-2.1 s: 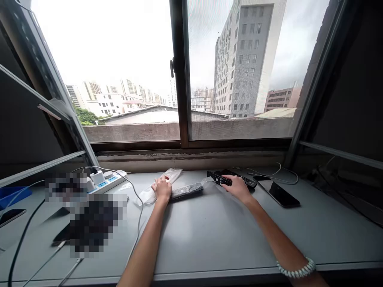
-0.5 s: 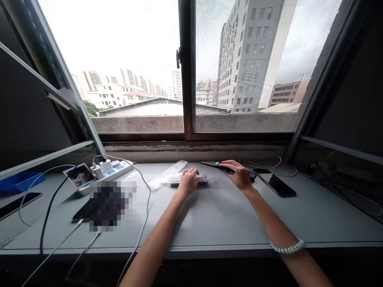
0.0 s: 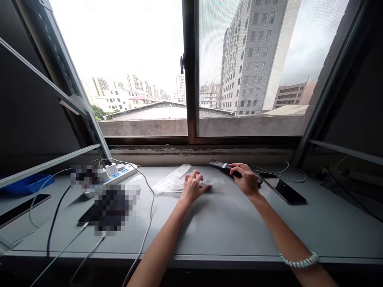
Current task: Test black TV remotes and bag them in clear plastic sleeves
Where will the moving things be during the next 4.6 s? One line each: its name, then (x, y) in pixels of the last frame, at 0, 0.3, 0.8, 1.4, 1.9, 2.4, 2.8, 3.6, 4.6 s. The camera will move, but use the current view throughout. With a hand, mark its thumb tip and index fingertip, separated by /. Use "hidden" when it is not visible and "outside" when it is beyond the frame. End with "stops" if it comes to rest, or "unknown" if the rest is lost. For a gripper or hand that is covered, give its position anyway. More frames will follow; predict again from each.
black TV remote: (227, 168) (223, 167) (225, 163) (234, 167) (231, 171) (231, 174) (230, 175) stops
clear plastic sleeve: (178, 185) (178, 183) (182, 187) (182, 186) (184, 187) (185, 189) (184, 190) (184, 191) (183, 196)
left hand: (209, 184)/(204, 182) (198, 177)/(201, 178) (201, 182)/(207, 182) (201, 177)/(204, 172) (207, 182)/(211, 174) (211, 183)/(210, 177) (212, 185)/(211, 179) (214, 189)/(213, 183) (219, 193)/(212, 189)
right hand: (237, 173)/(231, 174) (231, 171)/(228, 170) (237, 170)/(230, 173) (247, 161)/(250, 159) (244, 164)/(245, 161) (244, 166)/(244, 164) (245, 167)/(244, 164) (243, 166)/(243, 164) (241, 166)/(240, 163)

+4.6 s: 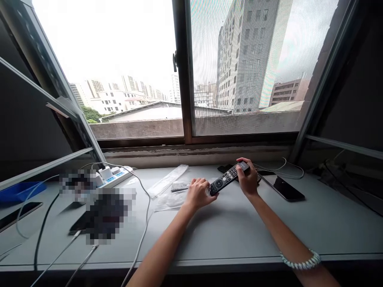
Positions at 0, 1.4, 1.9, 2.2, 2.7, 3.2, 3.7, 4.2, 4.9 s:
black TV remote: (228, 178) (226, 176) (223, 172) (225, 169) (223, 173) (213, 185) (207, 191) (214, 170) (207, 173)
clear plastic sleeve: (180, 199) (181, 203) (178, 199) (179, 201) (178, 204) (179, 204) (181, 204) (196, 176) (199, 178)
left hand: (217, 194)/(210, 190) (215, 192)/(210, 188) (210, 184)/(207, 178) (204, 183)/(205, 171) (207, 187)/(208, 178) (210, 188)/(212, 178) (223, 194)/(219, 180) (207, 178)/(203, 166) (204, 182)/(204, 170)
right hand: (238, 166)/(237, 162) (231, 167)/(234, 162) (228, 166)/(235, 158) (230, 164)/(239, 157) (227, 168)/(234, 161) (220, 175)/(215, 176) (214, 187)/(210, 189) (235, 160)/(219, 162) (225, 165)/(221, 164)

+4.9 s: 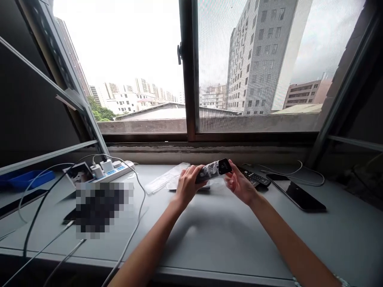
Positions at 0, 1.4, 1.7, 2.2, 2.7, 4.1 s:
black TV remote: (206, 171) (191, 193) (181, 189) (191, 203) (181, 203) (189, 198)
clear plastic sleeve: (197, 175) (198, 192) (189, 187) (200, 201) (193, 202) (198, 197)
left hand: (204, 181)/(204, 168) (216, 198)/(218, 182) (205, 181)/(205, 181) (222, 205)/(224, 201) (227, 211)/(219, 187) (217, 200)/(211, 179)
right hand: (227, 162)/(223, 162) (218, 183)/(219, 179) (224, 176)/(225, 177) (220, 181)/(220, 184) (221, 181)/(222, 183) (211, 191)/(209, 192)

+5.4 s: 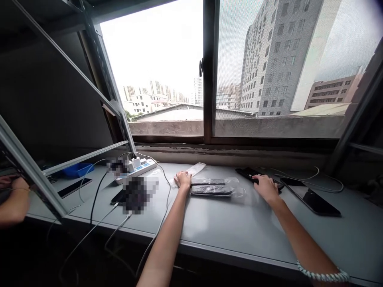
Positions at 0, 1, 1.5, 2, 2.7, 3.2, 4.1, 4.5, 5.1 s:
black TV remote: (254, 178) (254, 179) (252, 180) (246, 180) (251, 163) (248, 158) (241, 162) (249, 158) (247, 172)
clear plastic sleeve: (190, 172) (214, 167) (215, 174) (209, 173) (196, 176) (194, 175) (192, 177) (194, 179) (195, 178)
left hand: (191, 174)/(189, 174) (205, 164)/(206, 168) (215, 175)/(218, 177) (215, 176)/(215, 179) (211, 180)/(219, 179) (214, 179)/(215, 177) (214, 176)/(216, 178) (217, 176)/(218, 177) (220, 178)/(222, 175)
right hand: (258, 183)/(253, 178) (257, 182)/(255, 177) (255, 186)/(252, 174) (251, 187)/(246, 178) (260, 171)/(251, 163) (260, 168)/(249, 163) (251, 170)/(241, 162) (257, 163)/(259, 158) (263, 165)/(260, 164)

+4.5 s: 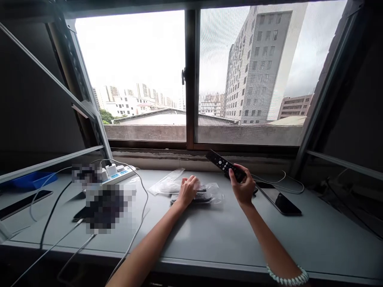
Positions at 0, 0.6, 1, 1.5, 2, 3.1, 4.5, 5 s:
black TV remote: (226, 166) (225, 179) (224, 182) (218, 185) (202, 193) (208, 178) (189, 195) (183, 195)
clear plastic sleeve: (175, 187) (175, 187) (178, 189) (177, 194) (177, 193) (197, 182) (197, 193) (190, 194)
left hand: (197, 184)/(199, 185) (200, 186)/(202, 183) (204, 194)/(206, 187) (206, 195)/(206, 187) (204, 195)/(209, 185) (203, 186)/(198, 178) (209, 195)/(209, 184) (200, 186)/(202, 184)
right hand: (233, 171)/(235, 166) (238, 173)/(237, 171) (237, 173)/(234, 171) (223, 177)/(223, 177) (207, 191)/(204, 186) (227, 169)/(214, 176) (213, 186)/(212, 182) (226, 175)/(228, 174)

